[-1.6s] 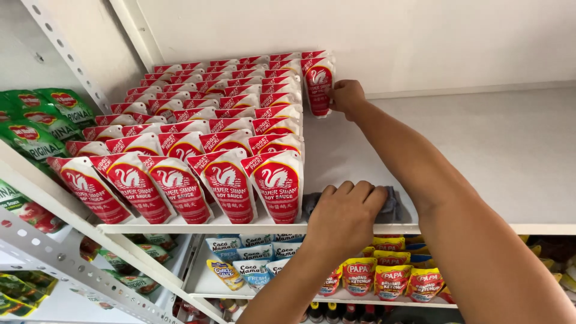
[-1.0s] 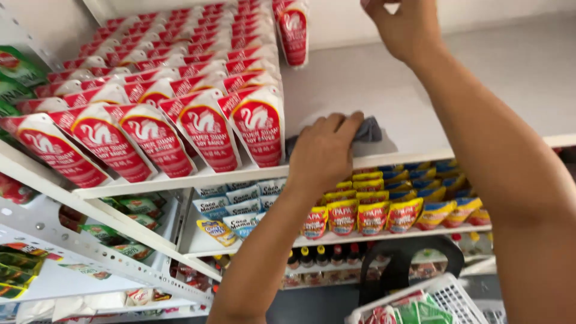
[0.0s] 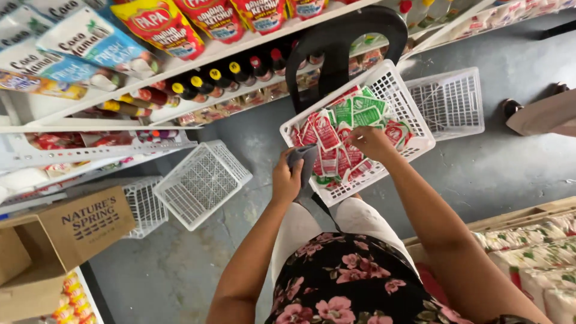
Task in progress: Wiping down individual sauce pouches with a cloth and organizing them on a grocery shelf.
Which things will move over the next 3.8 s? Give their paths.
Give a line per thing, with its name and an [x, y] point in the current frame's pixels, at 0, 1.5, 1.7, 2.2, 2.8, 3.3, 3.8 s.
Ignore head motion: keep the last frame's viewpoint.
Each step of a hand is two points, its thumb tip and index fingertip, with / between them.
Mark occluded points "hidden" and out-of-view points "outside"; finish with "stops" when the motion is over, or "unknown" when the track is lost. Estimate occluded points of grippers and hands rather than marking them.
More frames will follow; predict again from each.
gray cloth: [304, 162] [289, 130] [310, 140] [336, 200] [337, 202] [295, 209] [262, 212]
red soy sauce pouch: [352, 149] [316, 136] [312, 149] [315, 128] [357, 200] [347, 145] [355, 232]
left hand: [301, 159]/[294, 149] [285, 151]/[277, 128] [306, 158]/[307, 133] [323, 215]/[338, 196] [321, 208]/[325, 190] [285, 207]/[297, 196] [257, 213]/[244, 199]
right hand: [349, 140]/[351, 135] [319, 116]/[299, 119] [332, 108]/[289, 117] [326, 101]/[287, 102] [368, 148]/[333, 116] [388, 89]/[348, 90] [385, 186]/[337, 174]

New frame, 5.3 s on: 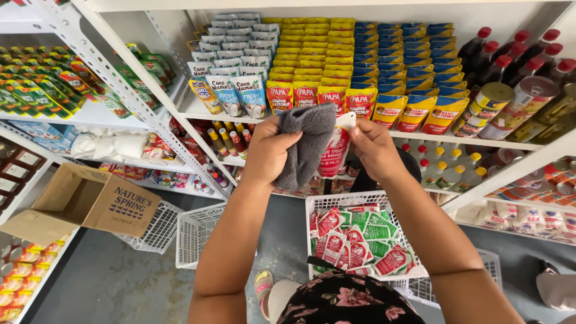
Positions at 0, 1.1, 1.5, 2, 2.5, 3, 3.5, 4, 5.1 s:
gray cloth: [304, 144] [278, 41] outside outside outside outside outside outside [342, 204]
red soy sauce pouch: [336, 147] [322, 58] outside outside outside outside outside outside hidden
left hand: [301, 131]/[313, 119] [273, 24]/[289, 8] outside outside outside outside outside outside [333, 212]/[337, 195]
right hand: [353, 126]/[344, 130] [323, 76]/[324, 74] outside outside outside outside outside outside [394, 226]/[399, 224]

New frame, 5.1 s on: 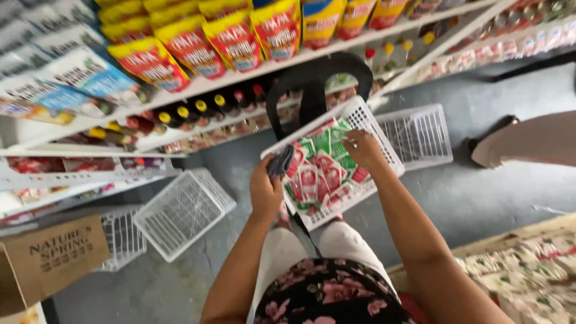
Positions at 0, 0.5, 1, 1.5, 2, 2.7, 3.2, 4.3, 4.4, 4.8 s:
gray cloth: [281, 162] [304, 182] [313, 189] [322, 189] [272, 191] [148, 212] [139, 268] [67, 236] [65, 224] outside
red soy sauce pouch: [361, 174] [361, 174] [363, 175] [344, 159] [268, 165] [215, 203] [184, 198] [100, 184] [104, 182] outside
left hand: [275, 176]/[270, 155] [309, 187]/[293, 177] [317, 194]/[303, 184] [323, 191]/[314, 178] [274, 193]/[266, 180] [164, 232]/[148, 203] [150, 267]/[149, 256] [43, 229]/[32, 194] [35, 212]/[26, 177] outside
right hand: [342, 142]/[345, 137] [358, 168]/[358, 157] [368, 163]/[367, 147] [347, 164]/[346, 161] [288, 162]/[261, 151] [200, 150]/[175, 150] [167, 140]/[138, 168] [93, 95]/[61, 105] [82, 87]/[48, 97] outside

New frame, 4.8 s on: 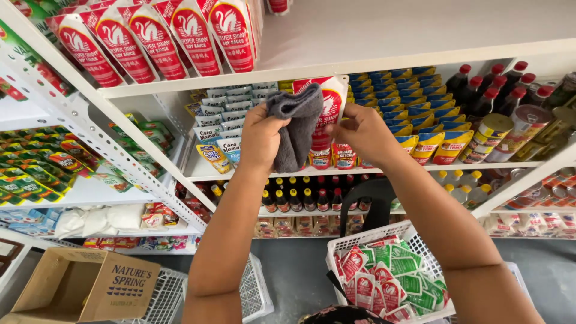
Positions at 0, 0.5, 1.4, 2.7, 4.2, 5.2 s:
gray cloth: [295, 124] [298, 42] [299, 54] [297, 54] [353, 219] [349, 312]
red soy sauce pouch: [327, 112] outside outside outside hidden hidden
left hand: [287, 118]/[295, 107] [279, 52]/[288, 26] [295, 58]/[301, 43] [294, 60]/[299, 43] [348, 220]/[343, 207] [356, 314]/[342, 299]
right hand: [327, 126]/[323, 115] [318, 2]/[316, 2] outside outside [397, 206]/[399, 205] [369, 305]/[378, 307]

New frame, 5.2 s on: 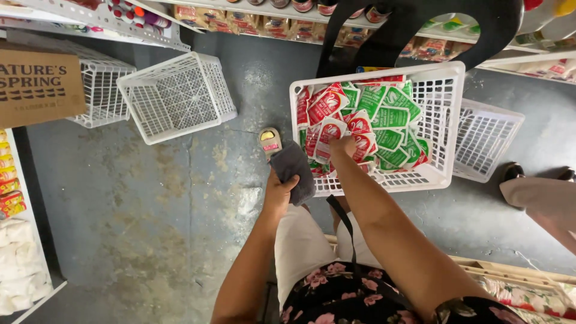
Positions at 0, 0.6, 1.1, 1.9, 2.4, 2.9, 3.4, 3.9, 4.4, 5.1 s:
gray cloth: [292, 171] [292, 146] [321, 138] [270, 255] [299, 228] [253, 197] [219, 152] [122, 166] hidden hidden
red soy sauce pouch: [328, 140] [335, 129] [337, 81] [302, 182] [339, 155] [315, 162] [273, 75] [266, 125] hidden hidden
left hand: [299, 175]/[290, 154] [292, 150]/[285, 127] [312, 158]/[341, 137] [233, 241]/[255, 258] [277, 237]/[313, 236] [245, 190]/[272, 176] [196, 141]/[207, 99] unknown
right hand: [329, 136]/[338, 138] [350, 112]/[344, 102] [366, 93]/[338, 74] [297, 112]/[281, 112] [340, 118]/[329, 133] [272, 82]/[264, 91] [397, 106]/[298, 54] [317, 76]/[291, 38] unknown

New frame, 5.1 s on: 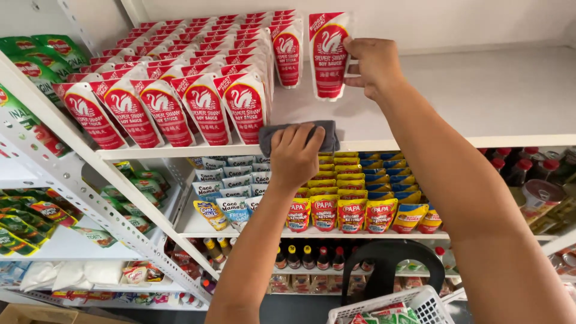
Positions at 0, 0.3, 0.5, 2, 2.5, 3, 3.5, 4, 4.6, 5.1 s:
gray cloth: [306, 136] [309, 137] [311, 139] [310, 140] [317, 155] [372, 311] outside outside outside [382, 303]
red soy sauce pouch: [328, 56] [299, 48] [290, 52] [290, 70] [290, 70] hidden hidden hidden hidden hidden
red soy sauce pouch: hidden hidden hidden hidden hidden outside outside outside outside [370, 288]
left hand: [314, 141]/[319, 127] [314, 144]/[318, 129] [314, 145]/[318, 129] [315, 145]/[318, 130] [321, 169]/[332, 154] [376, 312]/[360, 295] outside outside outside [384, 318]/[391, 297]
right hand: [346, 37]/[343, 44] [314, 33]/[311, 39] [303, 38]/[301, 44] [301, 73]/[308, 68] [378, 176]/[375, 169] [443, 323]/outside outside outside outside [399, 302]/[384, 293]

